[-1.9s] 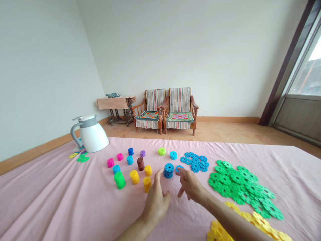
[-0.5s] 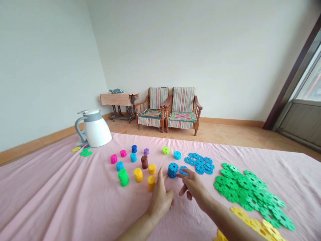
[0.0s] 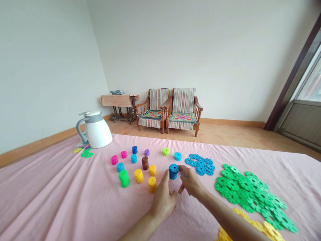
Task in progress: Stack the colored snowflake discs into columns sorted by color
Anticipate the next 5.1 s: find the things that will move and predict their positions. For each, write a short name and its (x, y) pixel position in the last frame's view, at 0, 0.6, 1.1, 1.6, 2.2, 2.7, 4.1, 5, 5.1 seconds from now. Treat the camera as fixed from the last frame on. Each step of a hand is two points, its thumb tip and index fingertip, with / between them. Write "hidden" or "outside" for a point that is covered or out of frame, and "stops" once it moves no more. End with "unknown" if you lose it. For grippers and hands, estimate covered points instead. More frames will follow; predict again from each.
left hand: (176, 193)/(170, 170) (175, 193)/(169, 170) (174, 194)/(166, 172) (174, 198)/(165, 174) (178, 199)/(171, 174) (174, 199)/(172, 178) (172, 202)/(178, 191) (189, 175)/(187, 169) (188, 175)/(188, 168)
right hand: (182, 178)/(176, 168) (181, 177)/(176, 164) (174, 173)/(170, 162) (184, 171)/(180, 166) (182, 179)/(176, 168) (183, 179)/(180, 167) (200, 184)/(193, 177) (237, 210)/(226, 209) (236, 210)/(225, 207)

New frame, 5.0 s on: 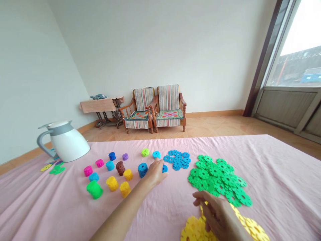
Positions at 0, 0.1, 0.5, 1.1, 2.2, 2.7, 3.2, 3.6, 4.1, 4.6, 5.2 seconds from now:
short blue disc stack: (164, 169) (165, 169) (169, 188) (168, 189) stops
blue snowflake disc: hidden hidden hidden (171, 156) (172, 180) (168, 186) hidden hidden hidden hidden hidden
left hand: (166, 174)/(164, 168) (165, 174)/(165, 167) (169, 194)/(170, 185) (178, 171)/(179, 165) (171, 187)/(174, 178) (163, 196)/(163, 192) (163, 196)/(165, 194) (163, 197)/(164, 195) (166, 198)/(167, 189) (164, 196)/(162, 180) (150, 212)/(157, 205)
right hand: (200, 201)/(193, 201) (200, 201)/(193, 200) (200, 201)/(193, 200) (200, 200)/(193, 199) (200, 202)/(194, 202) (194, 198)/(185, 197) (180, 191)/(172, 176) (177, 190)/(170, 178) (178, 195)/(169, 179) (183, 176)/(175, 169) (182, 171)/(177, 166)

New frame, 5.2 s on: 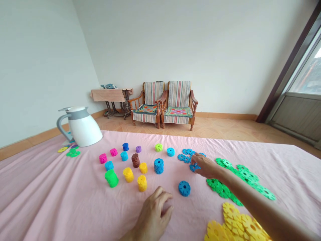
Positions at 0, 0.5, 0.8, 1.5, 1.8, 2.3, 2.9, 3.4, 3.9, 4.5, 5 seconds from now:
blue snowflake disc: (194, 167) (194, 170) (195, 172) (195, 172) (193, 177) (194, 178) (191, 179) (184, 187) hidden hidden hidden
blue snowflake disc: (182, 157) (182, 157) (182, 157) (182, 157) (182, 157) (182, 157) (182, 157) (182, 157) (182, 157) (182, 161) (184, 187)
left hand: (168, 208)/(175, 203) (167, 210)/(175, 208) (168, 212)/(174, 211) stops
right hand: (198, 171)/(192, 165) (197, 176)/(193, 169) (198, 175)/(193, 170) (199, 178)/(193, 171) (199, 173)/(194, 170) (199, 183)/(192, 177) (198, 186)/(191, 178) (192, 192)/(183, 181) (182, 161)/(181, 155) (183, 165)/(182, 159) (194, 196)/(184, 187)

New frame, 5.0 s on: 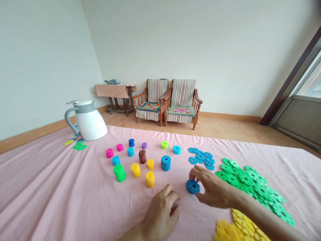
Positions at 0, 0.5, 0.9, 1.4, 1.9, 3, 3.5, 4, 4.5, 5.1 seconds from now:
blue snowflake disc: (193, 160) (193, 160) (192, 160) (195, 178) (192, 183) (192, 183) (192, 183) (192, 183) (192, 183) hidden
blue snowflake disc: hidden hidden hidden hidden (209, 155) (209, 155) (209, 155) (207, 154) (200, 167) (192, 182)
left hand: (174, 208)/(182, 207) (174, 208)/(182, 206) (175, 208)/(182, 208) (174, 208)/(182, 209) (175, 207)/(183, 195) (181, 194)/(186, 171) (177, 192)/(183, 179) (177, 191)/(184, 181) (179, 191)/(186, 188) (171, 191)/(178, 196)
right hand: (203, 194)/(193, 185) (196, 163)/(192, 157) (195, 163)/(192, 159) (199, 183)/(193, 177) (208, 189)/(199, 188) (211, 200)/(203, 202) (212, 159)/(211, 154) (204, 152)/(205, 149) (205, 172)/(200, 165) (204, 174)/(200, 168)

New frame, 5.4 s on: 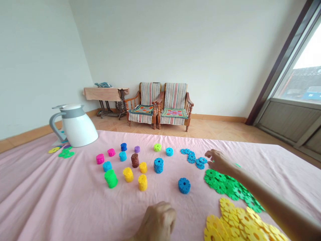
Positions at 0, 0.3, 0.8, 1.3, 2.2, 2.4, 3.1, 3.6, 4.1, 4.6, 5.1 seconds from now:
blue snowflake disc: (203, 160) (203, 160) (202, 161) (189, 177) (185, 183) (185, 183) (185, 183) hidden hidden hidden hidden
blue snowflake disc: hidden hidden hidden hidden (199, 162) (199, 162) (199, 162) (188, 180) (184, 183) stops
right hand: (210, 162)/(205, 158) (208, 164)/(198, 158) (206, 163)/(202, 159) (196, 183)/(186, 175) (207, 164)/(201, 161) (203, 165)/(199, 161) (200, 165)/(198, 159) (190, 187)/(185, 178) (193, 165)/(190, 162) unknown

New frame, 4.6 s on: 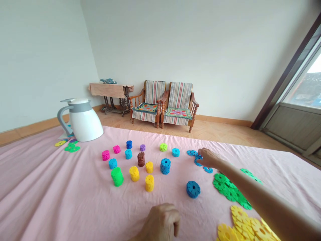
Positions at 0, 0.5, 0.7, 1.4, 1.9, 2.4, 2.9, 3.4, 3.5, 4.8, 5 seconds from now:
blue snowflake disc: (199, 158) (198, 160) (198, 160) (202, 164) (203, 166) (193, 185) (193, 185) (193, 185) (193, 185) hidden hidden
blue snowflake disc: hidden hidden hidden (194, 152) (194, 152) (194, 152) (194, 152) (195, 151) (195, 151) (198, 184) (198, 184)
left hand: (170, 226)/(172, 238) (169, 226)/(172, 237) (170, 227)/(172, 237) (169, 229)/(172, 236) (168, 229)/(172, 237) (168, 227)/(173, 236) (180, 189)/(188, 192) (200, 152)/(198, 148) (199, 153)/(198, 149) (197, 191)/(200, 177) (195, 189)/(199, 181)

